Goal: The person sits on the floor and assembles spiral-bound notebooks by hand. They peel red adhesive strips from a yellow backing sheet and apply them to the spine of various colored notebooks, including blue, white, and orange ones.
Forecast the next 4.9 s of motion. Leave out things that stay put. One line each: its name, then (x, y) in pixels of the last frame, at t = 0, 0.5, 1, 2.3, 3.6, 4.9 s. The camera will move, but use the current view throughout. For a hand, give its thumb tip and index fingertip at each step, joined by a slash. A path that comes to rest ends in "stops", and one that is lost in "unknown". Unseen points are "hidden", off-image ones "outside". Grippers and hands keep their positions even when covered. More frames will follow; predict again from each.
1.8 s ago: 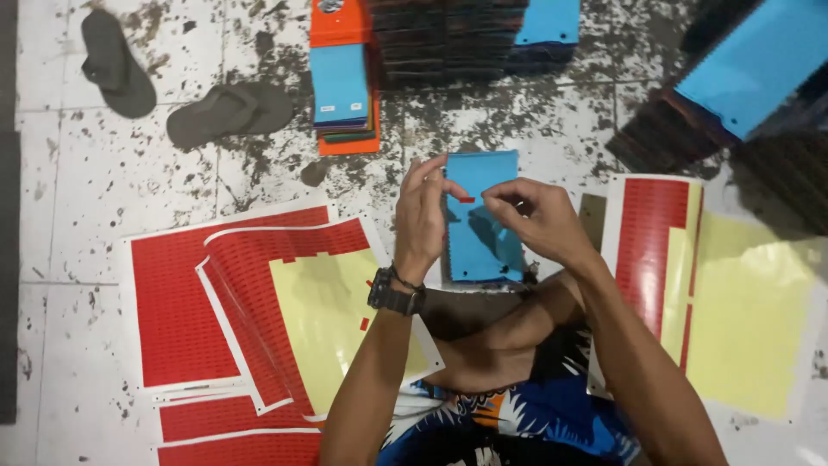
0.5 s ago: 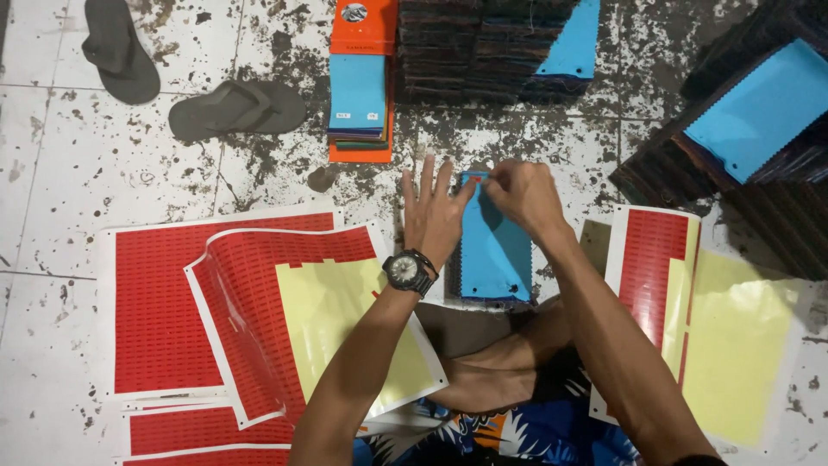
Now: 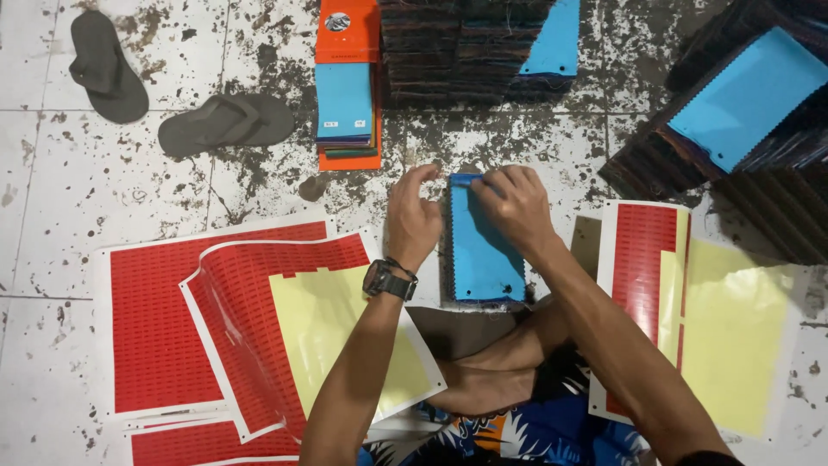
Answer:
left hand: (422, 204)/(435, 167) (433, 201)/(453, 167) (430, 193)/(451, 183) (425, 199)/(431, 147) (439, 196)/(458, 188) (423, 196)/(447, 185)
right hand: (478, 186)/(475, 187) (469, 196)/(468, 193) (474, 188)/(473, 192) (470, 205)/(471, 196) (479, 185)/(475, 171) (473, 187)/(475, 189)

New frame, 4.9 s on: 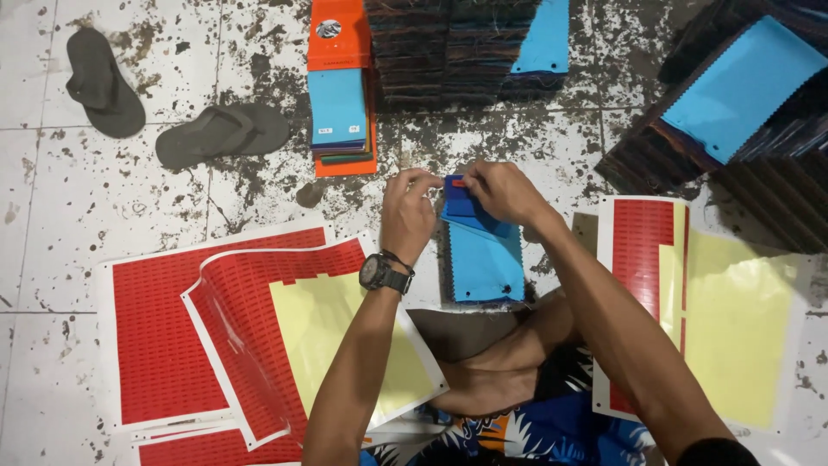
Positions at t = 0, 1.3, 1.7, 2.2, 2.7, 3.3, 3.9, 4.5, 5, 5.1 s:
small red sticker: hidden (436, 214) (454, 209) (456, 185) (458, 184) hidden hidden hidden hidden hidden
small red sticker: hidden hidden hidden hidden hidden hidden (451, 209) (458, 185) stops
left hand: (417, 199)/(440, 187) (438, 164)/(450, 147) (430, 162)/(431, 152) (432, 195)/(442, 188) (435, 195)/(455, 188) (428, 166)/(438, 148) (418, 159)/(425, 148) (428, 195)/(441, 187) (439, 198)/(454, 192) (438, 196)/(455, 191)
right hand: (467, 187)/(469, 190) (464, 213)/(457, 204) (464, 215)/(461, 214) (468, 188)/(469, 192) (468, 194)/(470, 180) (476, 221)/(476, 213) (462, 208)/(456, 209) (468, 186)/(472, 193) (483, 194)/(479, 176) (483, 189)/(479, 180)

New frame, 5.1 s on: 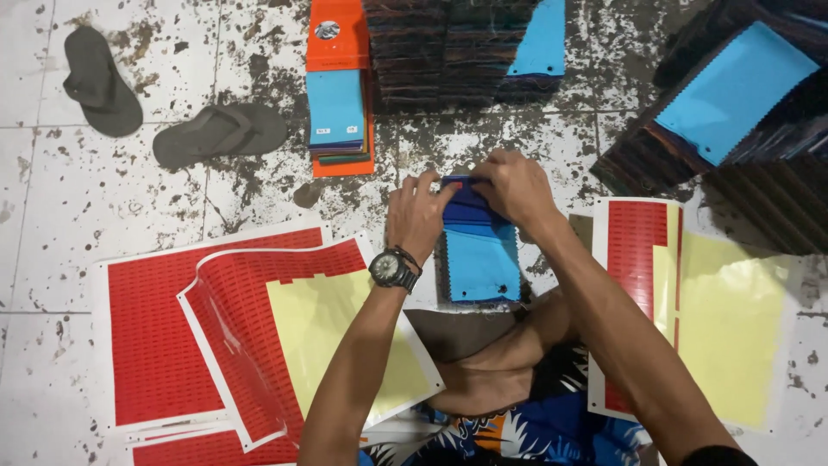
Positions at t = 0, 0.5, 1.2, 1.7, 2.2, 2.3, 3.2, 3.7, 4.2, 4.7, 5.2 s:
left hand: (435, 195)/(452, 190) (427, 199)/(444, 172) (430, 202)/(442, 193) (442, 198)/(451, 196) (448, 205)/(453, 193) (435, 202)/(431, 183) (597, 337)/(623, 341) (641, 376)/(666, 356) (665, 387)/(655, 360) (625, 373)/(658, 349) (653, 375)/(672, 342)
right hand: (480, 188)/(477, 180) (476, 193)/(476, 189) (474, 202)/(465, 172) (502, 256)/(493, 246) (473, 346)/(475, 328) (495, 302)/(507, 278) (649, 357)/(660, 344) (641, 381)/(654, 370) (653, 381)/(666, 372) (626, 368)/(646, 369) (640, 367)/(652, 362)

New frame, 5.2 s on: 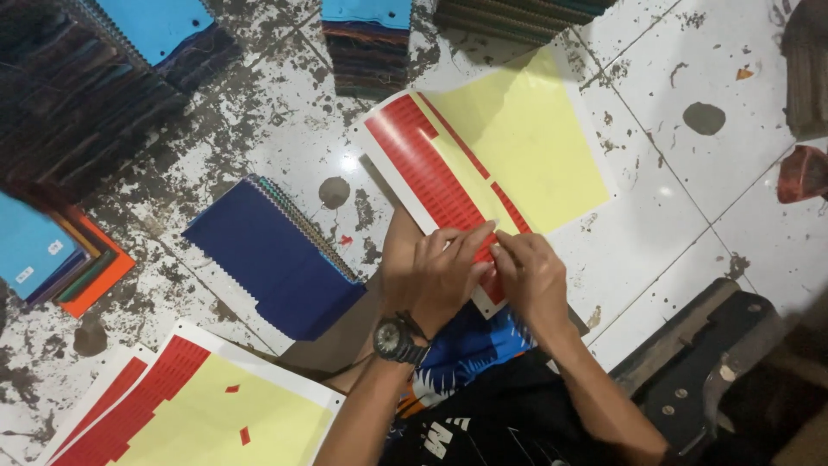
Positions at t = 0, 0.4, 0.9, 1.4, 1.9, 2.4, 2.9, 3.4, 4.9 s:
left hand: (493, 262)/(490, 222) (490, 265)/(484, 212) (480, 247)/(472, 204) (481, 260)/(505, 214) (479, 262)/(508, 217) (484, 247)/(450, 192) (472, 248)/(486, 197) (482, 236)/(444, 198) (464, 220)/(438, 170)
right hand: (491, 248)/(498, 236) (493, 246)/(497, 240) (486, 251)/(495, 237) (485, 248)/(497, 235) (483, 250)/(493, 238) (495, 254)/(494, 238) (485, 240)/(488, 238) (484, 248)/(497, 223) (474, 229)/(481, 220)

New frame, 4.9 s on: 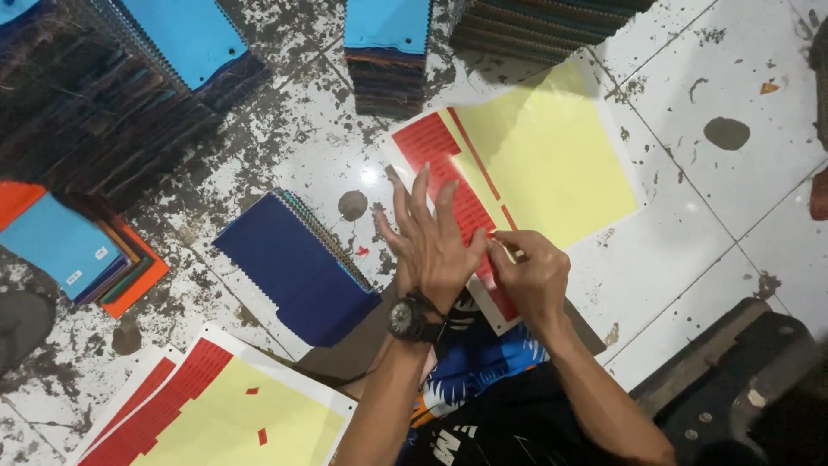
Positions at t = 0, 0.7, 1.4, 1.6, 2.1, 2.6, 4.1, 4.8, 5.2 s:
stack of colored fabric swatches: (295, 265) (295, 265) (295, 265) (295, 265) (313, 263) (320, 258) (314, 265) (325, 255) (321, 259)
small red sticker: hidden (334, 197) (244, 272) (247, 253) (241, 233) (245, 230) hidden hidden hidden
left hand: (478, 232)/(453, 184) (326, 242)/(339, 214) (195, 291)/(244, 271) (198, 285)/(237, 262) (230, 279)/(231, 256) (240, 263)/(241, 239) (223, 271)/(196, 236) (234, 259)/(243, 242) (201, 292)/(183, 257)
right hand: (488, 242)/(495, 232) (398, 267)/(405, 229) (258, 262)/(255, 260) (258, 251)/(260, 248) (250, 231)/(257, 231) (264, 216)/(243, 202) (251, 235)/(254, 230) (268, 219)/(258, 206) (249, 223)/(258, 222)

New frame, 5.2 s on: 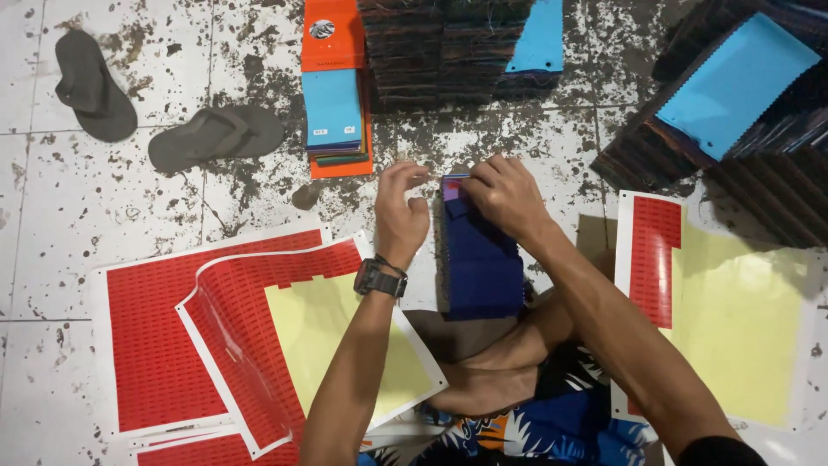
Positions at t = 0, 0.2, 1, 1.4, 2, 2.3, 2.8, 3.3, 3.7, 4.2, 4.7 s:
small red sticker: hidden (436, 189) (452, 188) (458, 188) hidden hidden hidden hidden hidden hidden hidden
small red sticker: hidden hidden hidden hidden (424, 185) (445, 196) (452, 203) (454, 196) (453, 186) (455, 185) hidden
left hand: (408, 203)/(425, 170) (417, 194)/(415, 157) (418, 196)/(440, 187) (433, 197)/(448, 190) (406, 197)/(415, 168) (424, 195)/(428, 163) (431, 198)/(442, 162) (425, 195)/(444, 166) (421, 198)/(444, 187) (435, 200)/(450, 192) (436, 169)/(442, 146)
right hand: (464, 181)/(467, 185) (469, 224)/(468, 214) (463, 191)/(465, 193) (470, 190)/(468, 171) (466, 185)/(474, 194) (463, 223)/(463, 203) (460, 205)/(458, 202) (463, 202)/(461, 199) (460, 190)/(464, 195) (472, 187)/(471, 180) (466, 225)/(462, 209)

